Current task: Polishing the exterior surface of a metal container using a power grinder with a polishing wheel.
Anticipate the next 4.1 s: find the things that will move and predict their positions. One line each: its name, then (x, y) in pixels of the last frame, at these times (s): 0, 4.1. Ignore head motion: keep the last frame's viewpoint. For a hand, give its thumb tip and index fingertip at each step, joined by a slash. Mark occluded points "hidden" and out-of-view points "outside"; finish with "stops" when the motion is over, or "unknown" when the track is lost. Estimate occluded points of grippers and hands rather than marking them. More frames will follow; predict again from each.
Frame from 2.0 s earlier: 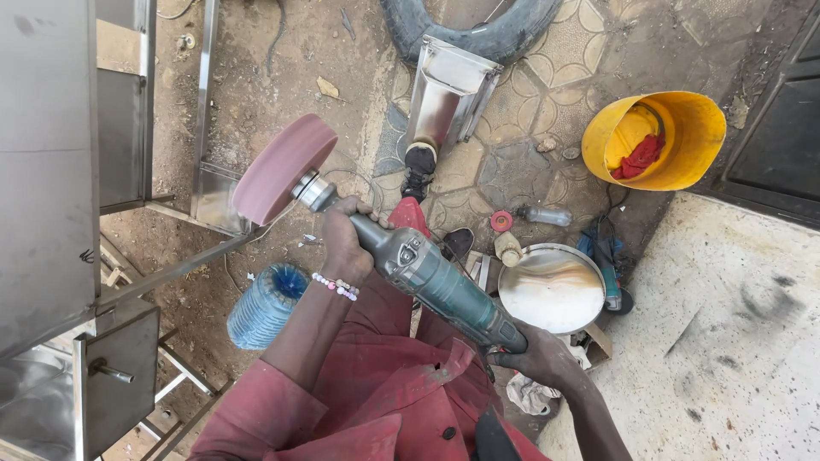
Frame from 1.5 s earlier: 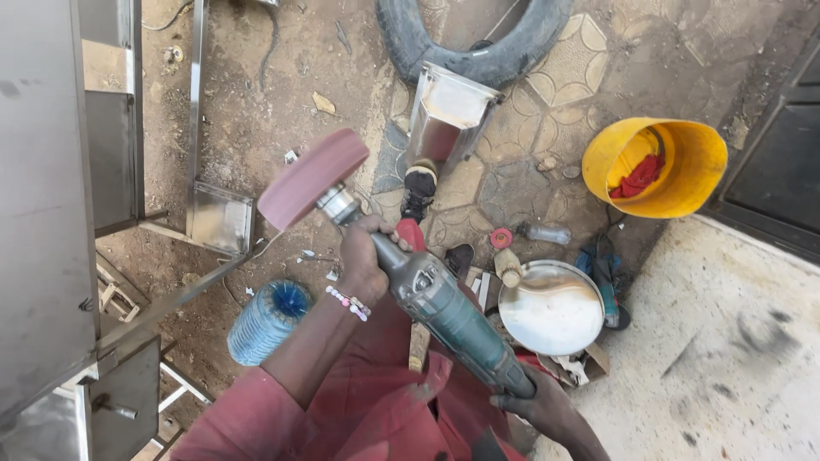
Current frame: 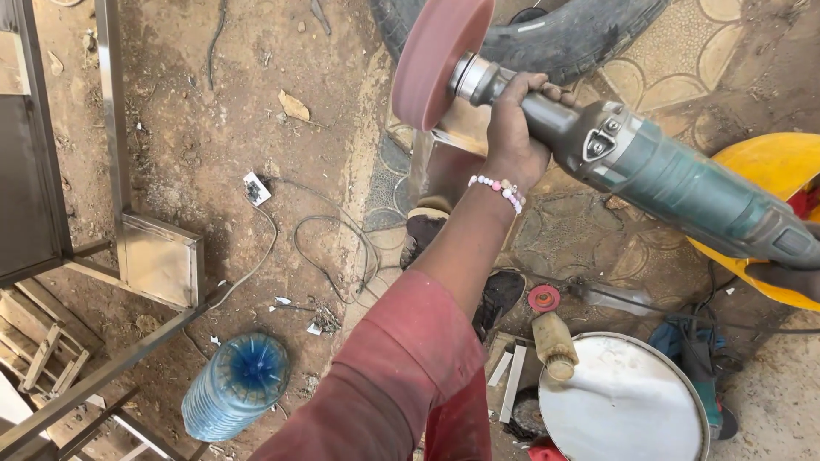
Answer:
teal power grinder with maroon polishing wheel: (600, 143) (617, 246)
left hand: (548, 77)/(543, 82) (613, 143)/(603, 157)
right hand: (732, 261)/(752, 249) (687, 455)/(701, 453)

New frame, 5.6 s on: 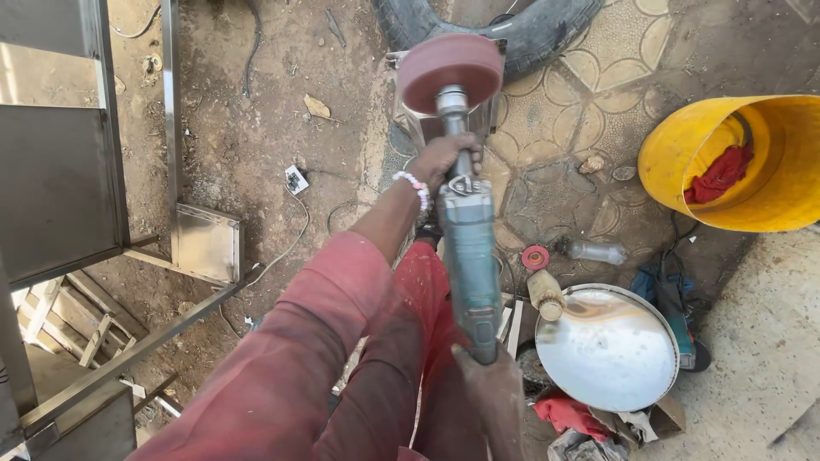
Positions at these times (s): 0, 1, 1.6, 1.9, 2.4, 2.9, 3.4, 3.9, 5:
teal power grinder with maroon polishing wheel: (464, 192) (445, 212) (448, 208) (469, 205) (445, 201) (482, 223) (378, 285) (387, 332) (416, 340)
stainless steel angular container: (433, 124) (433, 124) (433, 124) (433, 124) (433, 124) (433, 124) (433, 124) (407, 109) (449, 126)
left hand: (482, 147)/(477, 143) (458, 163)/(451, 159) (465, 158)/(456, 154) (486, 158)/(478, 151) (461, 153)/(453, 148) (492, 149)/(494, 156) (357, 218)/(352, 222) (361, 290)/(359, 286) (384, 305)/(384, 302)
right hand: (455, 348)/(470, 347) (455, 356)/(473, 356) (458, 354)/(480, 356) (470, 357)/(488, 360) (449, 350)/(469, 349) (479, 373)/(508, 373) (488, 225)/(505, 215) (425, 59)/(443, 55) (454, 91)/(459, 95)

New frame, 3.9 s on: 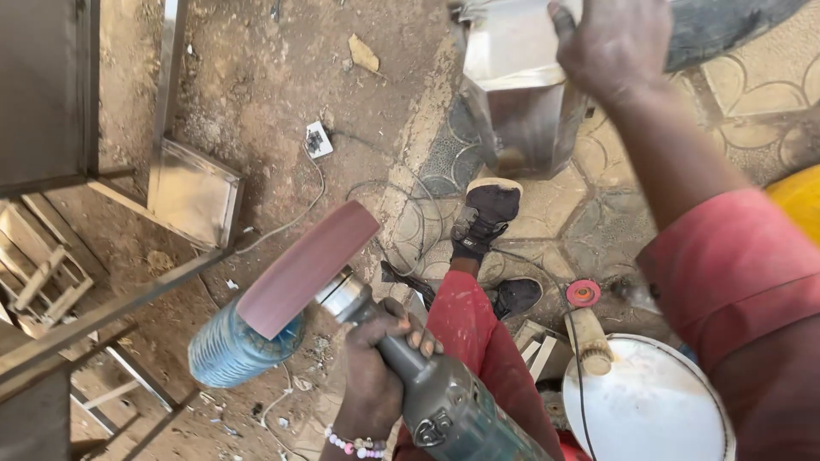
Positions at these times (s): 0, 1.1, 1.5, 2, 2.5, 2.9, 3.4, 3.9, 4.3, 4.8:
teal power grinder with maroon polishing wheel: (436, 400) (463, 405) (485, 415) outside outside outside outside outside outside outside
stainless steel angular container: (525, 77) (563, 115) (587, 93) stops
left hand: (406, 328)/(401, 318) (426, 344)/(425, 339) (453, 339)/(447, 343) (475, 387)/(464, 395) outside outside outside outside outside outside
right hand: (558, 8)/(583, 8) (579, 66)/(579, 73) (686, 242)/(695, 219) outside outside outside outside outside outside outside

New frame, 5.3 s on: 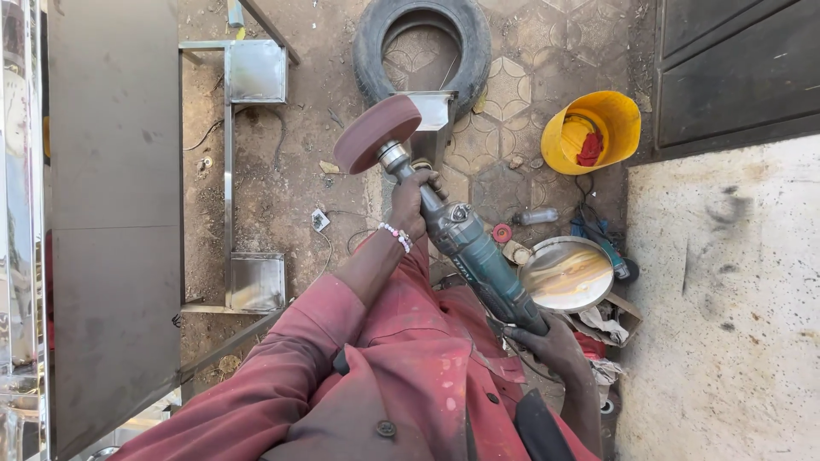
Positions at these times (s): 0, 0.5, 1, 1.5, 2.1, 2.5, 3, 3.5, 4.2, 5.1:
teal power grinder with maroon polishing wheel: (451, 224) (424, 241) (445, 213) (455, 216) (452, 220) (447, 220) (449, 223) (450, 214) (454, 225) (459, 222)
left hand: (440, 175)/(433, 175) (406, 196)/(397, 199) (425, 167)/(417, 168) (438, 166)/(433, 168) (432, 175)/(426, 178) (428, 173)/(420, 175) (432, 170)/(428, 173) (434, 163)/(429, 166) (438, 174)/(432, 177) (442, 168)/(436, 172)
right hand: (506, 331)/(513, 321) (498, 338)/(495, 324) (505, 314)/(507, 301) (511, 316)/(511, 301) (512, 318)/(511, 306) (511, 317)/(510, 304) (506, 333)/(505, 326) (516, 328)/(514, 310) (504, 336)/(514, 326) (512, 336)/(524, 327)

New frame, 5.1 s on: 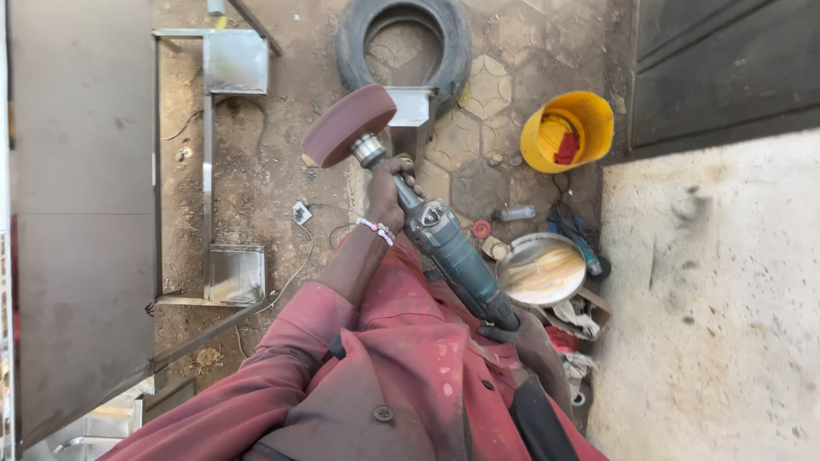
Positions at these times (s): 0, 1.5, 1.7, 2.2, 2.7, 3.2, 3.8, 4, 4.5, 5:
teal power grinder with maroon polishing wheel: (429, 219) (427, 173) (429, 166) (420, 170) (399, 171) (409, 181) (429, 182) (422, 187) (403, 186) (408, 191)
left hand: (414, 166)/(408, 169) (423, 147)/(419, 145) (427, 147)/(426, 144) (427, 153)/(422, 150) (410, 148)/(403, 147) (422, 151)/(416, 151) (439, 154)/(433, 153) (434, 156)/(428, 156) (415, 152)/(410, 153) (421, 153)/(416, 155)
right hand: (478, 330)/(491, 321) (450, 266)/(459, 272) (436, 247)/(445, 257) (411, 238)/(418, 251) (401, 243)/(409, 253) (410, 254)/(416, 263) (426, 253)/(431, 263) (421, 260)/(428, 270) (416, 258)/(424, 265) (414, 266)/(422, 271)

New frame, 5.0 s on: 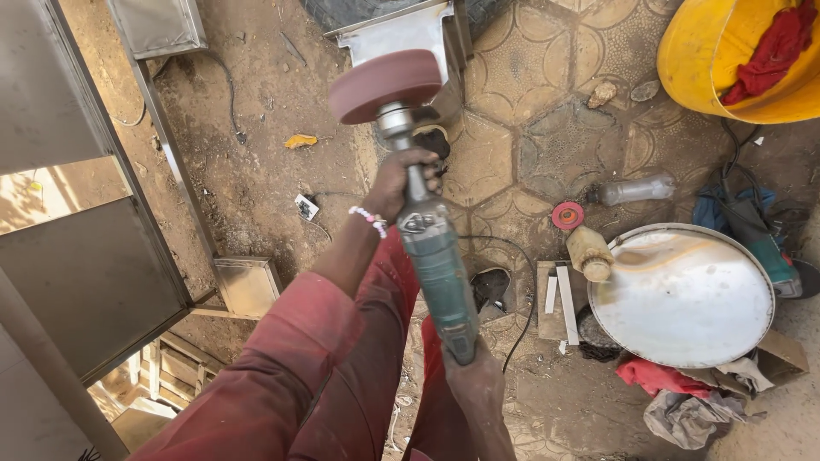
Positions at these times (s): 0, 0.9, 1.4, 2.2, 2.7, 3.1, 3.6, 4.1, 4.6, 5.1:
teal power grinder with maroon polishing wheel: (423, 223) (412, 216) (460, 217) (459, 212) (429, 211) (465, 218) (417, 212) (440, 213) (452, 209) (403, 210)
left hand: (437, 156)/(431, 157) (425, 152)/(416, 151) (475, 150)/(469, 148) (470, 146)/(466, 144) (442, 146)/(436, 148) (477, 149)/(471, 149) (425, 145)/(421, 146) (451, 145)/(444, 145) (462, 140)/(457, 141) (409, 145)/(404, 147)
right hand: (442, 347)/(459, 343) (434, 342)/(450, 337) (465, 344)/(478, 348) (466, 341)/(481, 343) (453, 335)/(467, 333) (473, 343)/(487, 346) (444, 333)/(461, 326) (456, 337)/(470, 333) (461, 335)/(477, 333) (435, 331)/(453, 323)

